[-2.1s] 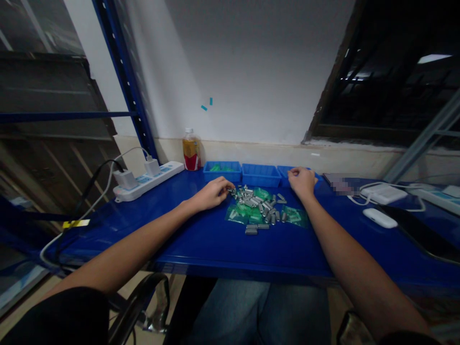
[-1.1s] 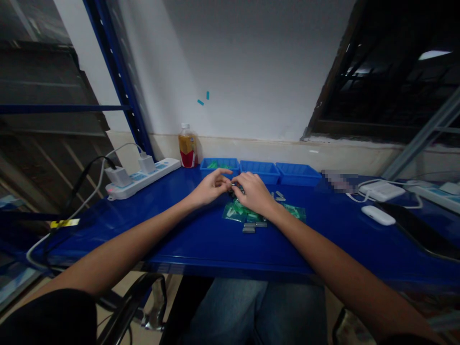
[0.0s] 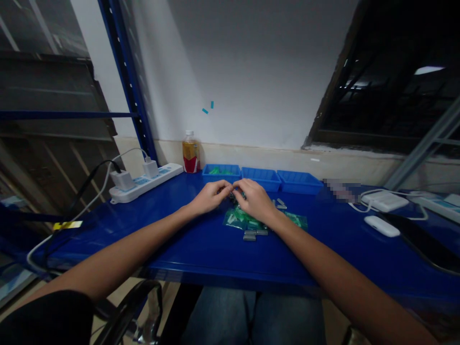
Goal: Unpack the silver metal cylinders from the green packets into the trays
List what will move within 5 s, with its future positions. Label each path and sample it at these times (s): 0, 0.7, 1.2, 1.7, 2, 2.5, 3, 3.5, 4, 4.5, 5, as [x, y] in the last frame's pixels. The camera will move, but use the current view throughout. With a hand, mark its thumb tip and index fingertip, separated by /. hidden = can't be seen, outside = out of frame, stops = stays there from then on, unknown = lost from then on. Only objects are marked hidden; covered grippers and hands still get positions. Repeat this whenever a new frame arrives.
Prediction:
left hand: [233, 188]/[231, 195] [216, 200]/[218, 201] [231, 191]/[231, 185] [233, 189]/[232, 186] [236, 197]/[236, 192] [233, 188]/[233, 196] [229, 203]/[231, 202] [234, 187]/[233, 187] [233, 186]/[230, 186] [234, 193]/[236, 188] [233, 188]/[227, 199]
right hand: [234, 193]/[231, 191] [292, 178]/[293, 183] [234, 196]/[232, 192] [235, 195]/[235, 197] [238, 190]/[238, 197] [236, 192]/[234, 192] [298, 176]/[299, 178] [260, 178]/[260, 176] [234, 194]/[234, 191] [235, 190]/[236, 197] [235, 192]/[233, 192]

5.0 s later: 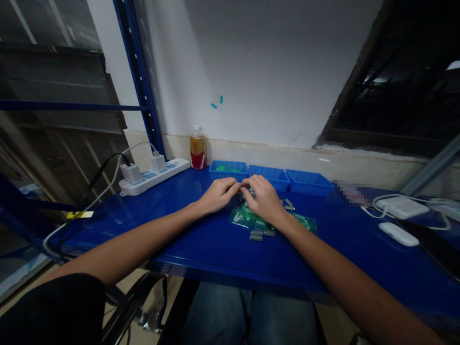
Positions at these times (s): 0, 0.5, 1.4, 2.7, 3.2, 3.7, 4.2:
left hand: [241, 186]/[234, 196] [242, 191]/[244, 184] [239, 201]/[247, 198] [236, 182]/[233, 173] [247, 192]/[247, 185] [238, 193]/[246, 193] [245, 184]/[244, 177]
right hand: [242, 190]/[241, 190] [247, 185]/[247, 194] [277, 173]/[278, 179] [247, 188]/[246, 183] [288, 168]/[288, 170] [273, 178]/[273, 180] [244, 191]/[244, 184]

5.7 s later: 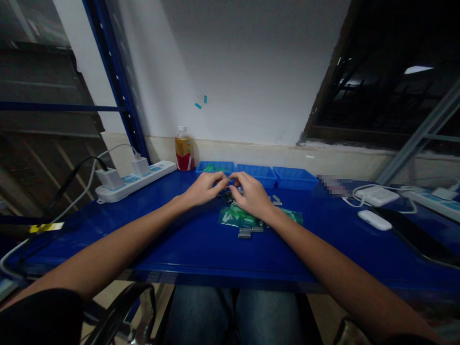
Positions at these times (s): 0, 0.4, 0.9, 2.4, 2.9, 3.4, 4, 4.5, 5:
left hand: [229, 181]/[227, 189] [224, 195]/[223, 193] [222, 184]/[223, 188] [225, 192]/[228, 188] [221, 191]/[228, 187] [222, 189]/[221, 189] [230, 181]/[235, 183] [233, 187]/[233, 188] [218, 194]/[217, 190]
right hand: [232, 187]/[229, 182] [259, 168]/[258, 173] [258, 174]/[260, 173] unknown

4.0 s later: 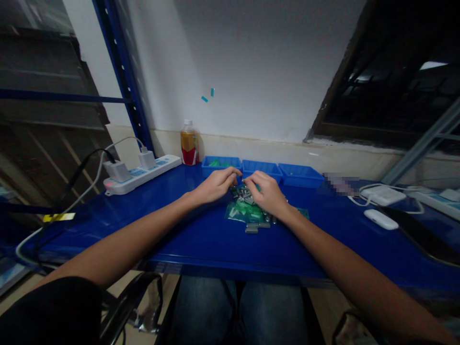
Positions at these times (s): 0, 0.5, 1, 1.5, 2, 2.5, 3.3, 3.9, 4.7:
small silver metal cylinder: hidden hidden hidden hidden [241, 184] [244, 181] [298, 171] hidden hidden
left hand: [238, 177]/[242, 179] [241, 182]/[241, 184] [225, 189]/[224, 185] [226, 189]/[224, 189] [240, 180]/[243, 175] [243, 184]/[243, 183] [230, 190]/[231, 189] [241, 181]/[243, 182] [243, 185]/[244, 182]
right hand: [246, 182]/[246, 188] [244, 184]/[244, 180] [279, 166]/[279, 169] [284, 168]/[286, 170] [244, 187]/[244, 190] [247, 182]/[247, 187] [295, 170]/[296, 173] [242, 185]/[239, 181] [246, 179]/[246, 189]

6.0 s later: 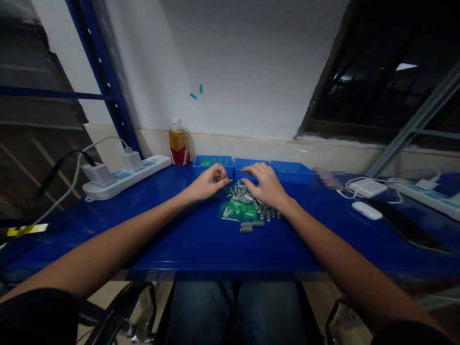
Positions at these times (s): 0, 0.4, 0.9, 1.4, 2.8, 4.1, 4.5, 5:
left hand: [230, 181]/[225, 178] [233, 180]/[230, 179] [219, 188]/[222, 187] [234, 180]/[230, 178] [237, 186]/[228, 175] [237, 180]/[238, 185] [232, 190]/[233, 191] [229, 186]/[230, 188]
right hand: [245, 179]/[243, 174] [236, 187]/[237, 187] [284, 165]/[288, 165] [234, 188]/[235, 185] [235, 191]/[228, 187] [243, 177]/[240, 177] [286, 165]/[288, 167] [238, 178]/[240, 172]

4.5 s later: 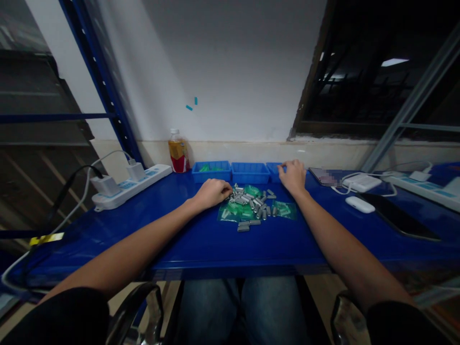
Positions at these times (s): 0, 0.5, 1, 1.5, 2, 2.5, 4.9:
left hand: [230, 193]/[230, 194] [227, 189]/[228, 191] [228, 195]/[230, 193] [230, 187]/[230, 191] [230, 185]/[229, 185] [225, 201]/[227, 199] [228, 177]/[228, 185]
right hand: [280, 166]/[282, 168] [233, 182]/[236, 176] [235, 184]/[238, 182] [233, 188]/[232, 188] [233, 185]/[233, 183] [265, 166]/[265, 168] [234, 182]/[233, 171]

